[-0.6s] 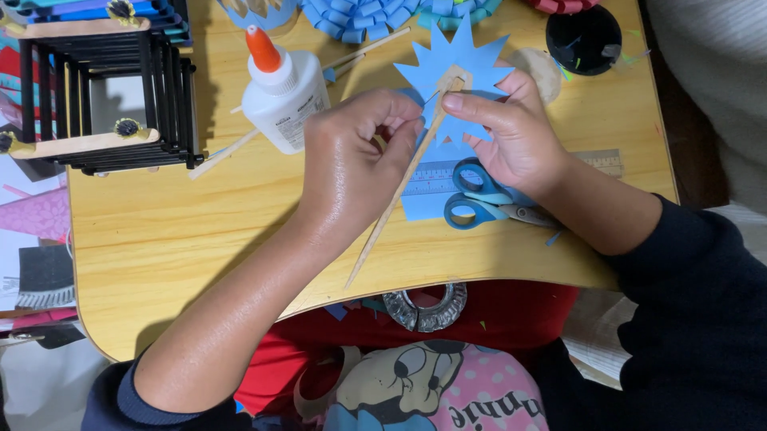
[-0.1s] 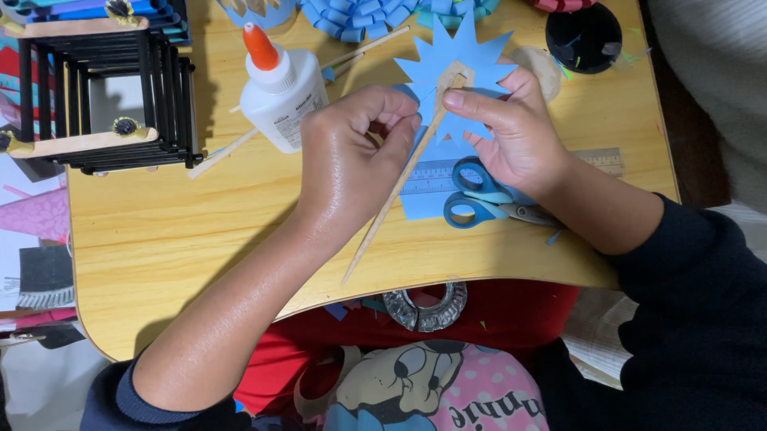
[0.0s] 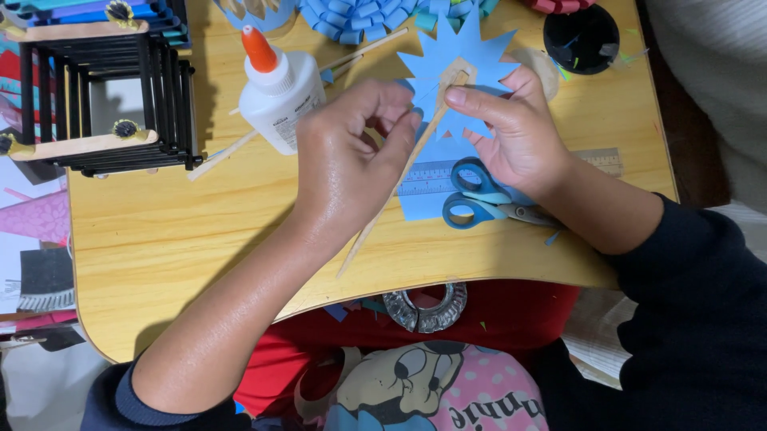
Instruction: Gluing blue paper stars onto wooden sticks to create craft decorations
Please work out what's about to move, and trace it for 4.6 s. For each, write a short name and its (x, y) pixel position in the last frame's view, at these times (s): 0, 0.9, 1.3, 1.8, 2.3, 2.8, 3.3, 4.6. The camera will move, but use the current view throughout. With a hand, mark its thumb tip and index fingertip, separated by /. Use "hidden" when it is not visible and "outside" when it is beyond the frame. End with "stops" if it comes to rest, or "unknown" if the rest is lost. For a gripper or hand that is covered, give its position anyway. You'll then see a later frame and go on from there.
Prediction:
blue paper star on a wooden stick: (454, 83) (452, 92) (469, 91) (464, 93) (436, 92) (420, 106) (413, 108) (414, 101)
left hand: (410, 115)/(410, 113) (386, 157)/(390, 144) (377, 139)/(385, 139) (373, 141)/(385, 136) (380, 156)/(385, 152) (387, 164)/(377, 167) (360, 148)/(364, 150) (384, 116)/(394, 128)
right hand: (445, 94)/(450, 82) (492, 24)/(475, 11) outside/(502, 6) outside (490, 45)/(490, 32) (427, 102)/(420, 108) (432, 97)/(419, 112) (429, 115)/(416, 113)

